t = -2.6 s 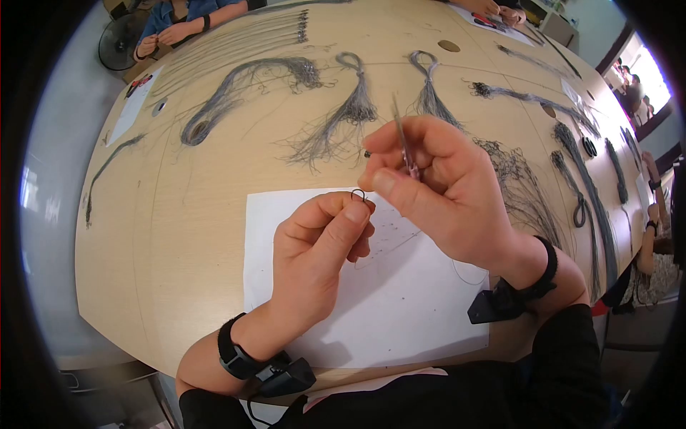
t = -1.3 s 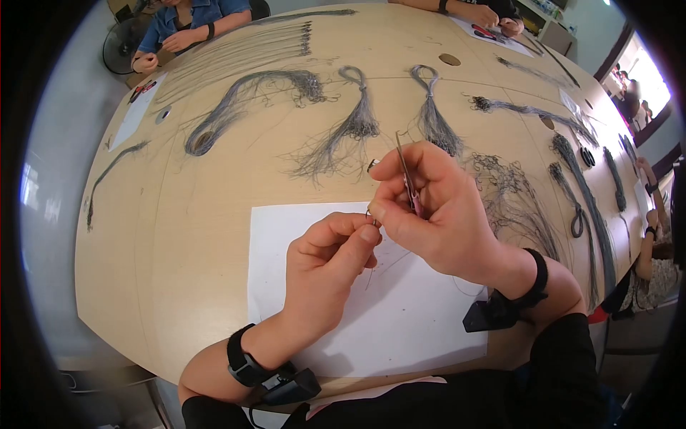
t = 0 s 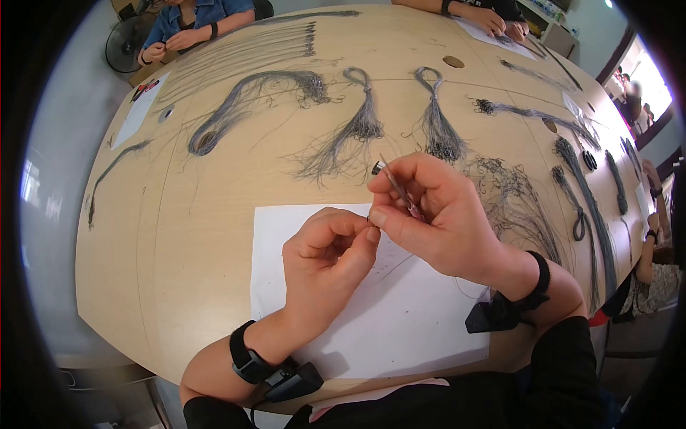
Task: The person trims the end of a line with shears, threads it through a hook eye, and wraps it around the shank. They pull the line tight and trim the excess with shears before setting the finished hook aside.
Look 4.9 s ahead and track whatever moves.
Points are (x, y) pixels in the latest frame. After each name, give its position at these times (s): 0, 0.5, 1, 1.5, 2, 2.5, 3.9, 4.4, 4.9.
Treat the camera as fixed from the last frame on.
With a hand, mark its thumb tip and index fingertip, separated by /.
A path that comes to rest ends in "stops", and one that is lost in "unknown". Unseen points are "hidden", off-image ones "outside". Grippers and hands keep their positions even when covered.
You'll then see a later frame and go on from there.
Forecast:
pink-handled thread shears: (404, 197) (415, 179) (414, 185) (408, 196) (409, 191) (411, 192) (452, 126) (442, 118) (431, 125)
fishing hook with line: (370, 219) (376, 210) (374, 215) (368, 214) (366, 215) (369, 214) (54, 111) hidden (38, 251)
left hand: (372, 234)/(370, 228) (372, 231)/(372, 221) (368, 234)/(370, 227) (368, 230)/(364, 230) (365, 230)/(362, 230) (366, 227)/(361, 226) (48, 128)/(62, 120) unknown
right hand: (382, 212)/(380, 188) (387, 200)/(388, 174) (387, 203)/(385, 179) (383, 215)/(380, 186) (380, 207)/(381, 187) (379, 208)/(383, 184) (424, 124)/(423, 126) (418, 129)/(416, 132) (410, 141)/(409, 144)

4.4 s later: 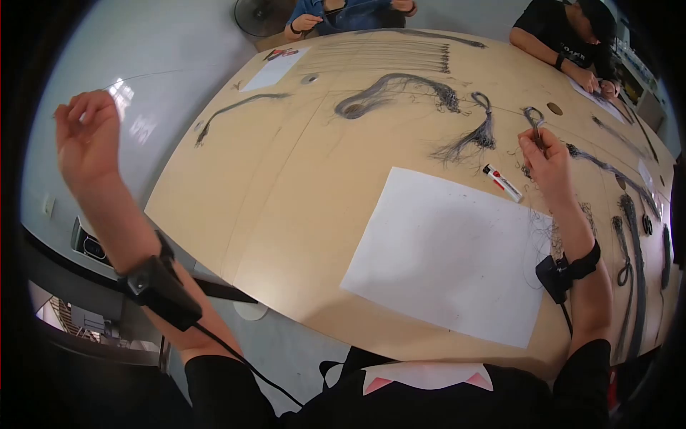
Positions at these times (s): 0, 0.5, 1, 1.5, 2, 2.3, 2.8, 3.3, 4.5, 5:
pink-handled thread shears: (538, 139) (530, 143) (524, 160) (516, 170) (528, 142) (484, 182) (477, 191) (479, 196) stops
fishing hook with line: (73, 101) (175, 113) (245, 129) (286, 126) hidden hidden hidden hidden hidden hidden
fishing hook with line: hidden hidden hidden hidden hidden hidden hidden (555, 85) (521, 159) (485, 173)
right hand: (523, 139)/(521, 142) (517, 146)/(516, 149) (507, 157)/(507, 160) (499, 167)/(499, 168) (518, 145)/(518, 140) (490, 191)/(495, 176) (477, 207)/(489, 197) (560, 109)/(552, 99) (522, 160)/(522, 164) (492, 175)/(494, 172)

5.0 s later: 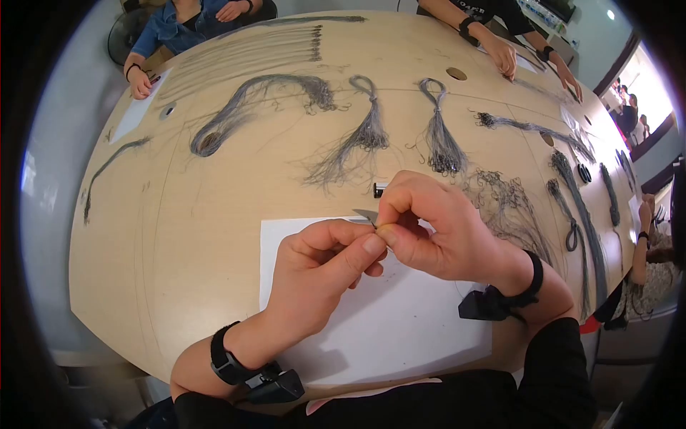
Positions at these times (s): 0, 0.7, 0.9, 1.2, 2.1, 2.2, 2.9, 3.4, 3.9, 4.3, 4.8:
fishing hook with line: (377, 228) (374, 230) (373, 231) (374, 232) (375, 235) (375, 237) (378, 236) (363, 224) (374, 236) (366, 229) (336, 200)
left hand: (371, 242)/(378, 239) (375, 253)/(370, 247) (375, 252)/(369, 246) (375, 251)/(369, 246) (372, 249)/(374, 246) (372, 249)/(373, 248) (372, 253)/(374, 248) (362, 238)/(365, 235) (373, 250)/(376, 248) (365, 242)/(373, 237) (326, 207)/(342, 208)
right hand: (389, 230)/(391, 224) (390, 239)/(391, 232) (389, 240)/(395, 231) (396, 230)/(394, 225) (389, 241)/(396, 233) (388, 242)/(394, 235) (388, 243)/(391, 234) (398, 220)/(398, 206) (387, 242)/(392, 232) (396, 224)/(398, 203) (392, 225)/(390, 207)

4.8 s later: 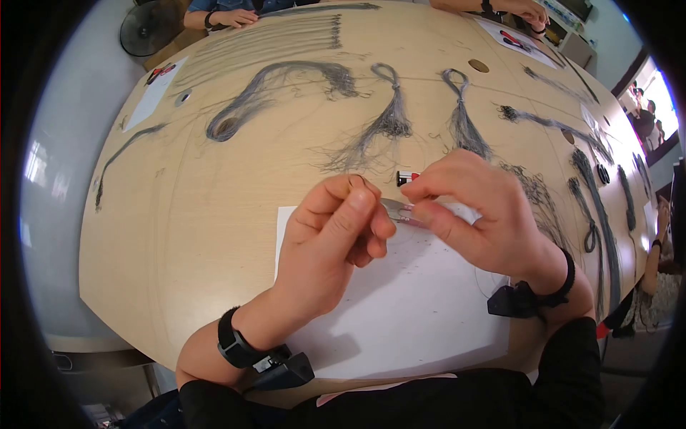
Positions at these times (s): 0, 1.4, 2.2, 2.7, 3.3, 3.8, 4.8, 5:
fishing hook with line: (362, 184) (408, 226) (408, 230) (410, 232) (300, 142) (268, 118) (416, 237) (410, 230)
left hand: (351, 192)/(368, 193) (401, 239)/(412, 231) (402, 242)/(411, 236) (404, 243)/(415, 239) (298, 154)/(317, 149) (251, 131)/(272, 142) (410, 246)/(420, 250) (403, 239)/(413, 240)
right hand: (420, 214)/(419, 195) (417, 227)/(425, 219) (424, 230)/(425, 222) (425, 229)/(430, 224) (425, 225)/(420, 208) (479, 371)/(458, 361) (435, 233)/(438, 229) (442, 228)/(441, 223)

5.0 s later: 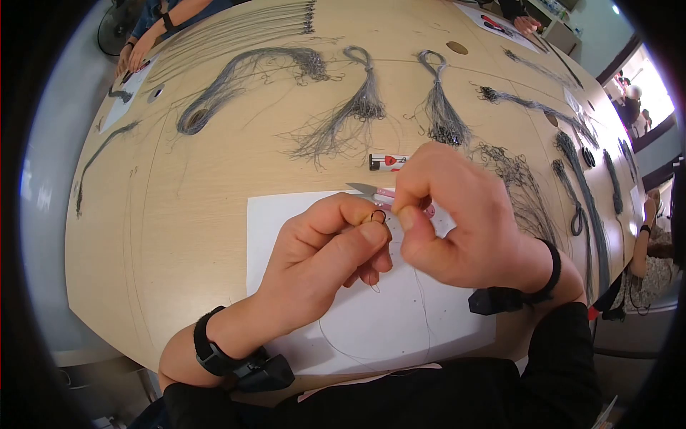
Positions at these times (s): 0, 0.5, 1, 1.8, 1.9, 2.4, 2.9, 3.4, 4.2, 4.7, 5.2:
pink-handled thread shears: (383, 196) (383, 196) (378, 194) (397, 183) (394, 184) (385, 197) (383, 199) (382, 199) (383, 200) (398, 184) (413, 167)
fishing hook with line: (378, 216) (374, 209) (324, 165) (331, 172) (333, 177) (342, 196) (341, 198) (341, 198) (339, 199) (337, 197) (341, 191)
left hand: (371, 227)/(382, 227) (375, 227)/(378, 215) (322, 180)/(327, 174) (328, 191)/(342, 181) (332, 197)/(345, 183) (340, 216)/(351, 194) (343, 211)/(347, 194) (347, 213)/(346, 197) (342, 210)/(343, 194) (337, 206)/(340, 188) (347, 214)/(348, 197)
right hand: (414, 212)/(412, 207) (392, 205)/(398, 198) (398, 201)/(400, 191) (395, 204)/(384, 138) (390, 215)/(382, 141) (380, 223)/(384, 166) (380, 224)/(383, 171) (382, 228)/(391, 180) (383, 225)/(392, 186) unknown

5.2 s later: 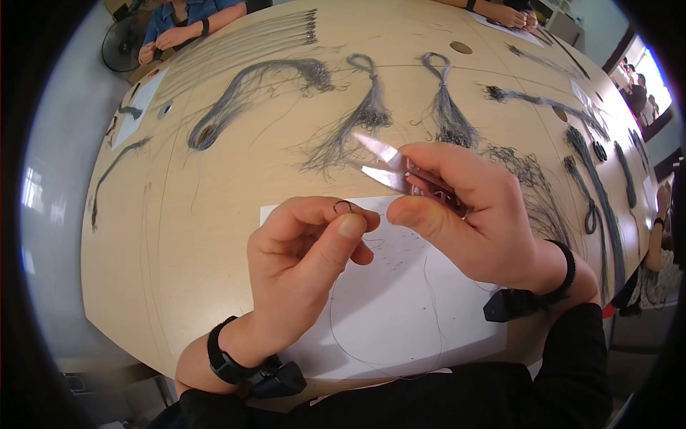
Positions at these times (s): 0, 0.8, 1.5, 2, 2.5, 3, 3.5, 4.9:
pink-handled thread shears: (413, 179) (435, 173) (415, 193) (393, 203) (378, 206) stops
fishing hook with line: (342, 206) (360, 207) (368, 215) (364, 223) (385, 239) (387, 234) (389, 232) hidden
left hand: (348, 228)/(350, 211) (358, 228)/(368, 217) (361, 232)/(368, 227) (358, 250)/(365, 230) (384, 257)/(398, 244) (382, 253)/(387, 236) (378, 249)/(388, 232) unknown
right hand: (396, 224)/(399, 175) (406, 207)/(406, 177) (406, 215)/(398, 170) (412, 207)/(412, 193) (405, 235)/(401, 234) (398, 223)/(400, 227) (398, 215)/(399, 219) (288, 32)/(260, 69)

